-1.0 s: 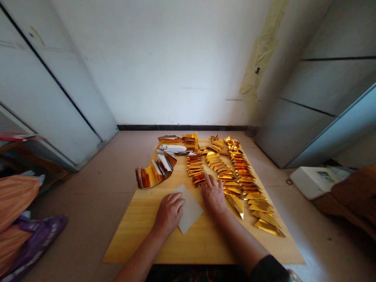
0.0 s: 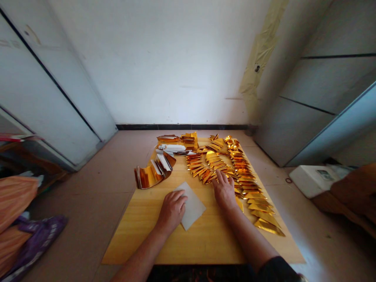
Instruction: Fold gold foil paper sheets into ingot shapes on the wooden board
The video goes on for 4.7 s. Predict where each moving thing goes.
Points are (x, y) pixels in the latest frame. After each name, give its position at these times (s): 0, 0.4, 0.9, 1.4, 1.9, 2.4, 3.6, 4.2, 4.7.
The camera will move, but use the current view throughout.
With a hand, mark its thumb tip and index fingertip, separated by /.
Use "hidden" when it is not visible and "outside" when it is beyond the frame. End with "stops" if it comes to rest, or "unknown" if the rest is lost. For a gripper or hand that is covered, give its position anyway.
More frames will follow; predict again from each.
gold foil sheet with white backing: (187, 205) (188, 204) (186, 199) (185, 196) (186, 195) (188, 197) (189, 196) (189, 197) (192, 197)
left hand: (182, 203)/(188, 199) (183, 201)/(189, 197) (183, 197)/(189, 198) (182, 212)/(189, 203) (182, 204)/(186, 203) (181, 194)/(182, 195) (183, 189)/(180, 194) (184, 189)/(180, 191) (187, 194)/(188, 197)
right hand: (216, 184)/(212, 182) (215, 186)/(212, 184) (190, 213)/(188, 205) (190, 207)/(189, 206) (196, 200)/(194, 201) (195, 193)/(194, 196) (199, 189)/(195, 187) (198, 190)/(196, 189) (199, 191)/(197, 193)

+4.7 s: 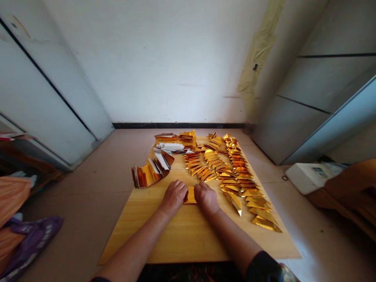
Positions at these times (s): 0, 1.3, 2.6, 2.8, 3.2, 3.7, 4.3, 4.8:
left hand: (186, 193)/(186, 196) (177, 200)/(187, 190) (183, 206)/(186, 191) (186, 203)/(189, 191) (188, 197)/(187, 199) (188, 188)/(186, 189) stops
right hand: (197, 189)/(195, 192) (188, 202)/(190, 200) (195, 207)/(194, 202) (197, 203)/(196, 202) (200, 199)/(199, 201) (202, 191)/(200, 187) (202, 191)/(200, 188) (202, 191)/(200, 191)

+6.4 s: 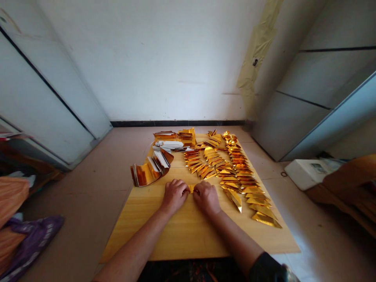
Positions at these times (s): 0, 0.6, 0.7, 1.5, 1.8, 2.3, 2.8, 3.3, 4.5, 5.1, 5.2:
left hand: (187, 191)/(188, 192) (186, 191)/(189, 192) (184, 192)/(189, 192) (185, 192)/(190, 185) (185, 192)/(189, 184) (183, 194)/(186, 196) (186, 192)/(186, 197) (186, 190)/(190, 188) stops
right hand: (196, 190)/(196, 192) (198, 192)/(198, 193) (199, 192)/(199, 193) (205, 189)/(205, 181) (207, 188)/(204, 188) (207, 194)/(203, 195) (204, 193)/(203, 198) (204, 188)/(204, 192) stops

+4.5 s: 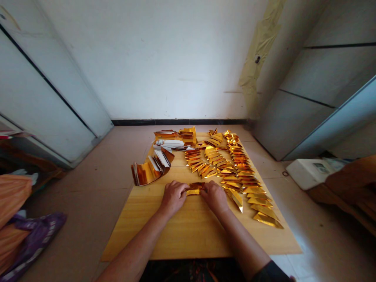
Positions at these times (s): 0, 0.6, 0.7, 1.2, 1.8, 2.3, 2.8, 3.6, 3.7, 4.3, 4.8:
left hand: (183, 191)/(190, 189) (185, 192)/(189, 188) (185, 191)/(189, 188) (190, 193)/(190, 195) (189, 199)/(193, 196) (187, 197)/(191, 196) (186, 194)/(185, 193) (177, 195)/(184, 193) (177, 195)/(183, 193) (181, 195)/(184, 190) (180, 195)/(184, 197)
right hand: (203, 189)/(205, 192) (204, 190)/(205, 192) (204, 190)/(206, 192) (200, 190)/(199, 191) (210, 189)/(207, 193) (200, 190)/(197, 192) (193, 193)/(197, 190) (207, 192)/(202, 191) (207, 192)/(202, 189) (206, 193)/(202, 183) (204, 192)/(201, 187)

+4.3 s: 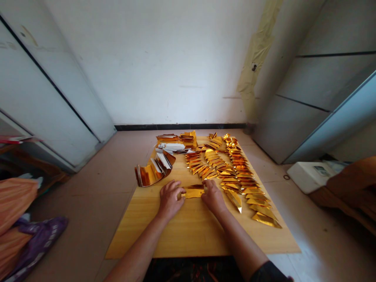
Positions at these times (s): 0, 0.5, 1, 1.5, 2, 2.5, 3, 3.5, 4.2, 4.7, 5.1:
gold foil sheet with white backing: (193, 191) (192, 189) (192, 191) (191, 191) (191, 196) (193, 200) (194, 201) (193, 202) stops
left hand: (181, 196)/(185, 192) (181, 196)/(185, 199) (183, 196)/(183, 198) (180, 197)/(186, 187) (178, 205)/(187, 197) (187, 201)/(187, 203) (187, 202)/(187, 205) (187, 201)/(188, 204) (184, 202)/(191, 195) stops
right hand: (206, 194)/(202, 185) (204, 193)/(202, 188) (201, 194)/(200, 192) (203, 198)/(199, 195) (204, 203)/(197, 203) (200, 195)/(200, 183) (199, 197)/(200, 191) (200, 199)/(192, 190) (194, 202)/(193, 200) (201, 208)/(197, 206) (201, 209)/(197, 206)

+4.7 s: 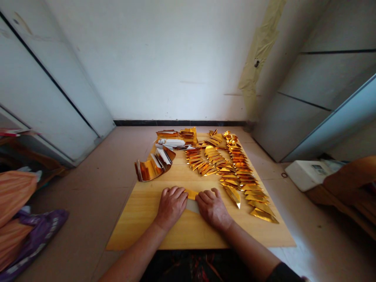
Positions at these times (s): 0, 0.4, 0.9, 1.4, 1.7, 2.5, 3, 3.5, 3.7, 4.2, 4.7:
gold foil sheet with white backing: (192, 200) (192, 199) (191, 199) (192, 189) (193, 186) (192, 187) (191, 189) (190, 192) (190, 191) (192, 189) (194, 187)
left hand: (187, 197)/(189, 195) (185, 198)/(190, 193) (183, 198)/(190, 193) (188, 190)/(189, 184) (188, 189)/(193, 183) (186, 192)/(193, 186) (183, 192)/(192, 187) (185, 201)/(191, 189) (186, 201)/(192, 189) (188, 197)/(193, 186) (191, 196)/(194, 185)
right hand: (200, 203)/(196, 201) (200, 204)/(196, 201) (199, 208)/(193, 203) (195, 195)/(195, 193) (195, 193)/(192, 187) (192, 199)/(192, 186) (193, 202)/(192, 189) (191, 203)/(191, 191) (192, 203)/(192, 191) (193, 199)/(193, 190) (196, 195)/(194, 188)

